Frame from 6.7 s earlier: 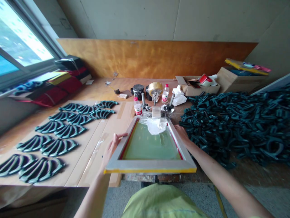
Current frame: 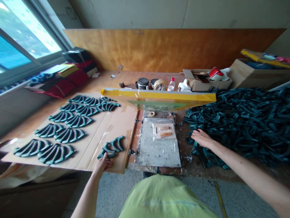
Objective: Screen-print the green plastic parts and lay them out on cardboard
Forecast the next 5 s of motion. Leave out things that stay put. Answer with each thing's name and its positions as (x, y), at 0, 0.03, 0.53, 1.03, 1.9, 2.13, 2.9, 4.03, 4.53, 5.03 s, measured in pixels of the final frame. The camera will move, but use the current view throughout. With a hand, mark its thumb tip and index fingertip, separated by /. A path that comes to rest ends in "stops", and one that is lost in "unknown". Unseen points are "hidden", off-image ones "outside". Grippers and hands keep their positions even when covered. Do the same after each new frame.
screen printing frame with yellow tape: (157, 101) (157, 101) (157, 101) (155, 130) (155, 142) (154, 143) (158, 103) (154, 103) stops
small squeegee: hidden hidden hidden (160, 105) (164, 124) (162, 132) hidden (160, 101) stops
green plastic handle part: hidden hidden (161, 130) hidden hidden hidden (162, 131) (146, 147) (149, 147) (152, 147)
white tissue: hidden hidden hidden hidden hidden hidden hidden (179, 104) (185, 103) (193, 102)
right hand: (196, 140)/(190, 139) (196, 140)/(191, 139) (167, 132)/(164, 130) (174, 124)/(172, 121) (166, 128)/(164, 130) (165, 132)/(161, 133) (171, 124)/(172, 123) unknown

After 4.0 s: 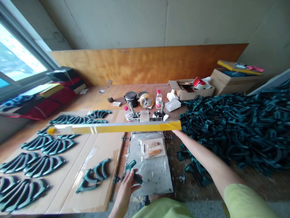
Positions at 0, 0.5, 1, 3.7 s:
clear bottle with red cap: (128, 114) (128, 114) (128, 114) (112, 167)
white tissue: (166, 117) (169, 117) (174, 118) (155, 160)

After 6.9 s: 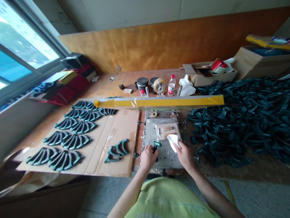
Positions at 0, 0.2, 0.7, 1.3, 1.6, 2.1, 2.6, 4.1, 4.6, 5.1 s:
green plastic handle part: (156, 147) (157, 147) (154, 153) (150, 142) (151, 144) (153, 147) (158, 147) (170, 153) (187, 127) (183, 127)
white tissue: (173, 142) (168, 143) (155, 148) (175, 140) (166, 140) (159, 146) (177, 133) (178, 102) (176, 99) (176, 99)
left hand: (157, 150)/(154, 152) (157, 150)/(155, 148) (159, 152)/(155, 153) (152, 144)/(149, 141) (157, 147)/(153, 145) (162, 150)/(156, 150) (165, 149)/(161, 146) (172, 141)/(167, 144) (188, 133)/(185, 128) (190, 132)/(188, 128)
right hand: (174, 144)/(172, 145) (171, 146)/(165, 141) (163, 152)/(153, 145) (177, 141)/(177, 145) (168, 140)/(168, 139) (157, 145)/(159, 143) (172, 132)/(173, 133) (180, 104)/(180, 102) (192, 113)/(193, 112) (197, 110)/(197, 105)

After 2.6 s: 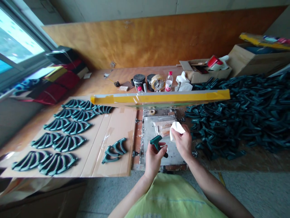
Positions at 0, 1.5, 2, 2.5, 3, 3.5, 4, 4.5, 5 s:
screen printing frame with yellow tape: (160, 100) (160, 100) (160, 100) (160, 100) (160, 100) (160, 100) (158, 130) (157, 142) (156, 142)
small squeegee: hidden (159, 99) (159, 99) (159, 99) (159, 99) (159, 99) (159, 99) (159, 114) (163, 128)
green plastic handle part: (157, 144) (171, 148) (186, 123) (182, 123) hidden hidden hidden hidden hidden
green plastic handle part: hidden hidden hidden (194, 103) (170, 127) (160, 129) hidden hidden hidden
white tissue: (177, 130) (175, 98) (173, 96) (173, 96) hidden hidden hidden hidden hidden
left hand: (165, 146)/(160, 143) (172, 138)/(166, 141) (186, 129)/(183, 124) (188, 128)/(186, 125) (194, 169)/(193, 168) (132, 137)/(132, 134) (116, 120)/(128, 122) (138, 143)/(135, 137) (138, 144)/(136, 138)
right hand: (171, 129)/(173, 130) (177, 101)/(177, 99) (189, 110)/(189, 108) (194, 106)/(193, 101) (173, 129)/(172, 127) (159, 134)/(156, 125) (182, 113)/(180, 110) (160, 117)/(160, 114) (167, 129)/(164, 131)

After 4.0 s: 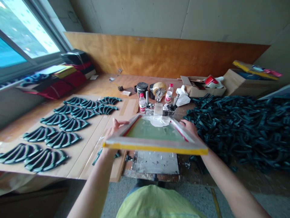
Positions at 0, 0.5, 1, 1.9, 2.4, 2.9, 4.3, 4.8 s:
screen printing frame with yellow tape: (155, 133) (152, 147) (151, 147) (152, 149) (157, 108) stops
small squeegee: (158, 110) (158, 121) (159, 135) (159, 114) hidden hidden hidden hidden
green plastic handle part: hidden hidden hidden hidden (159, 136) (116, 160) (96, 171) (95, 170)
left hand: (118, 121)/(128, 124) (134, 147)/(131, 141) (133, 147)/(132, 142) (125, 137)/(130, 136) (127, 117)/(132, 117) (116, 158)/(122, 160) (118, 147)/(114, 148) (103, 164)/(98, 166)
right hand: (179, 123)/(178, 120) (158, 124)/(158, 122) (164, 136)/(161, 138) (161, 115)/(159, 105) (163, 138)/(164, 134) (176, 146)/(172, 146) (194, 150)/(190, 148) (193, 150)/(190, 148)

